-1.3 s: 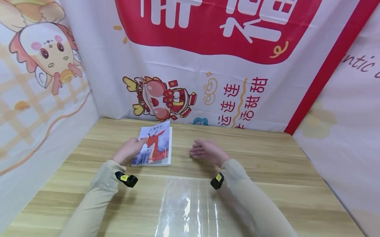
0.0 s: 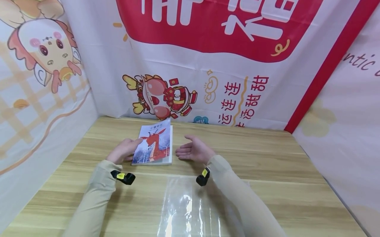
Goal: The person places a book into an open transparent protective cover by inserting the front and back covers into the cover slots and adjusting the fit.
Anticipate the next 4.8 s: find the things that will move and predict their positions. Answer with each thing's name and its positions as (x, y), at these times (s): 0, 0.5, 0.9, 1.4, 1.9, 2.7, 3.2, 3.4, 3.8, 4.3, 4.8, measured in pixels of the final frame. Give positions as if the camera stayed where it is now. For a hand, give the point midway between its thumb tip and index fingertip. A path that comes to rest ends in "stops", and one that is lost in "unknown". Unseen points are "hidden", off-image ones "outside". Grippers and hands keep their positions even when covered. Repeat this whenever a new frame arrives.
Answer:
paperback book with red deer cover: (154, 144) (154, 143) (154, 143) (155, 144) (157, 142) (161, 138) (166, 137) (168, 137) (172, 137) (177, 140) (181, 142)
left hand: (138, 143) (139, 143) (140, 141) (140, 138) (143, 137) (144, 139) (150, 138) (150, 139) (155, 140) (161, 142) (163, 141)
right hand: (180, 141) (175, 144) (174, 144) (175, 143) (176, 143) (180, 143) (183, 136) (184, 134) (184, 132) (187, 138) (191, 141)

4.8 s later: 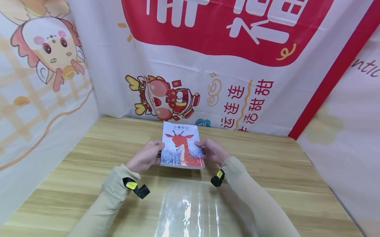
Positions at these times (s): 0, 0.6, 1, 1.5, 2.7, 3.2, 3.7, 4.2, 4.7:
paperback book with red deer cover: (182, 145) (187, 147) (194, 149) (200, 153) (221, 167) (227, 179) (233, 193) (234, 205) (233, 208)
left hand: (164, 143) (169, 146) (175, 149) (179, 154) (198, 171) (204, 182) (207, 192) (209, 204) (208, 205)
right hand: (192, 143) (197, 145) (204, 141) (210, 143) (231, 154) (238, 163) (243, 176) (241, 183) (243, 190)

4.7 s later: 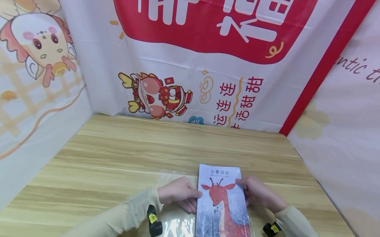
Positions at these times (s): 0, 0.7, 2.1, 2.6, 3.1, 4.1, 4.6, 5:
left hand: (198, 199) (198, 198) (195, 195) (195, 195) (195, 195) (189, 194) (181, 188) (178, 190)

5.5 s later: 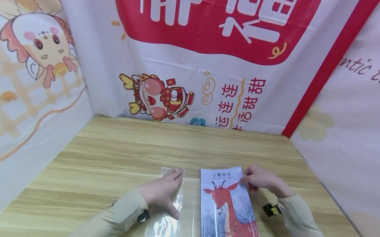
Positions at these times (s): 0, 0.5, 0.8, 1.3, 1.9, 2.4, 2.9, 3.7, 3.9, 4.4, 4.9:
right hand: (239, 184) (236, 181) (235, 181) (235, 180) (234, 179) (235, 179) (236, 180) (229, 179) (226, 177) (223, 174) (219, 174)

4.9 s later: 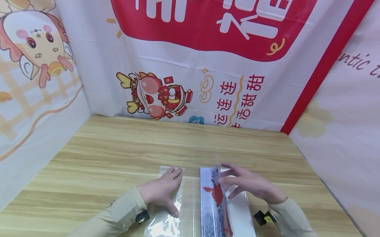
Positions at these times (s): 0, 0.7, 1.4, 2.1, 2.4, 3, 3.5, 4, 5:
paperback book with red deer cover: (224, 201) (224, 201) (222, 202) (220, 202) (221, 202) (218, 202) stops
right hand: (218, 172) (210, 174) (206, 177) (199, 178) (203, 176) (199, 181) (199, 179) (201, 179) (197, 183)

